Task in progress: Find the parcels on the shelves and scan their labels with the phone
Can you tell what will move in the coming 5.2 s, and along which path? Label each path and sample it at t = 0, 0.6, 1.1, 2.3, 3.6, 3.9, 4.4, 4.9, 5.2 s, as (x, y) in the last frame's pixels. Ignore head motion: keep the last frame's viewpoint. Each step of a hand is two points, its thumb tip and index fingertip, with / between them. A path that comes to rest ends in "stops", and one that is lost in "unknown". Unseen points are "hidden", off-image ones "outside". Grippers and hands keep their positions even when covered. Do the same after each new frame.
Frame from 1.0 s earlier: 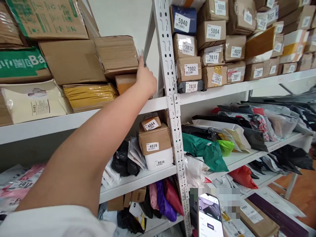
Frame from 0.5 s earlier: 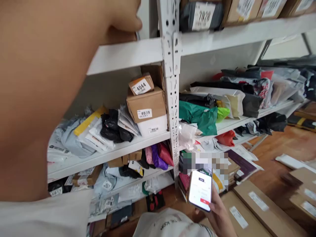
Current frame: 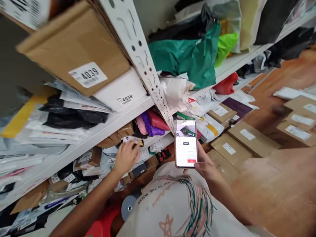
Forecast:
smartphone: (186, 144) (194, 145) (183, 145) hidden (126, 186) (121, 189) (110, 203) (111, 201) (112, 197)
small cardboard box with white label: (88, 158) (107, 138) (98, 148) (125, 159) (125, 162) (124, 161) (128, 158) (126, 158) (125, 159)
black pen: (134, 145) hidden hidden (97, 164) stops
left hand: (140, 152)/(139, 143) (130, 129)/(121, 125) (109, 149)/(88, 151) (103, 181)/(107, 154) (105, 182)/(108, 156) (103, 183)/(108, 156) (103, 180)/(109, 153) stops
right hand: (193, 164)/(190, 134) (200, 162)/(196, 139) (187, 161)/(185, 137) unknown

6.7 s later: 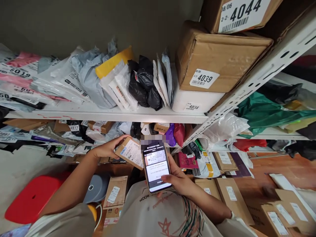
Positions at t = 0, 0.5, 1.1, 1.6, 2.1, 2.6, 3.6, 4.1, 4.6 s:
smartphone: (157, 165) (158, 167) (158, 167) (153, 164) (150, 170) (148, 183) (144, 182) (144, 179) (173, 155)
small cardboard box with white label: (131, 153) (132, 154) (133, 154) (131, 153) (127, 151) (125, 145) (122, 144) (123, 143) (139, 165)
black pen: (120, 143) (120, 144) (120, 145) (122, 143) (119, 142) (116, 136) (112, 135) (114, 135) hidden
left hand: (122, 159)/(131, 137) (122, 161)/(131, 138) (122, 162)/(132, 139) (122, 162)/(133, 138) (120, 159)/(132, 137) (112, 155)/(129, 133) (109, 153)/(126, 131) (112, 155)/(128, 132) (124, 163)/(136, 144)
right hand: (160, 180)/(157, 157) (161, 181)/(159, 157) (158, 183)/(157, 156) (156, 170)/(152, 157) (154, 197)/(151, 159) (157, 209)/(145, 165) (154, 210)/(139, 165) (156, 198)/(142, 162) (176, 165)/(172, 148)

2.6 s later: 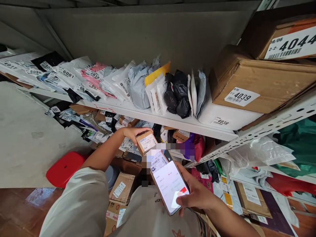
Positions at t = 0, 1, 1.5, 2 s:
smartphone: (169, 180) (166, 178) (165, 175) (191, 165)
small cardboard box with white label: (147, 143) (145, 141) (146, 141) (155, 165)
left hand: (136, 148)/(152, 133) (134, 146)/(150, 131) (136, 148)/(152, 132) (144, 159)/(155, 145)
right hand: (176, 206)/(166, 164) (174, 205)/(161, 162) (176, 195)/(164, 160) (194, 175)/(191, 158)

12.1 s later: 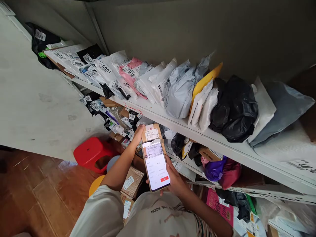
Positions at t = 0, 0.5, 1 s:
right hand: (165, 163)/(159, 153) (163, 160)/(157, 151) (163, 181)/(160, 154)

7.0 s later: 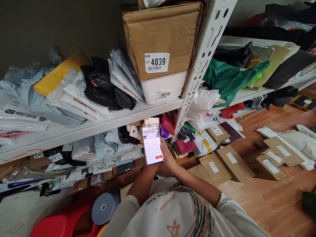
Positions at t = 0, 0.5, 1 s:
right hand: (161, 143)/(155, 138) (158, 158)/(157, 139) (160, 157)/(161, 138)

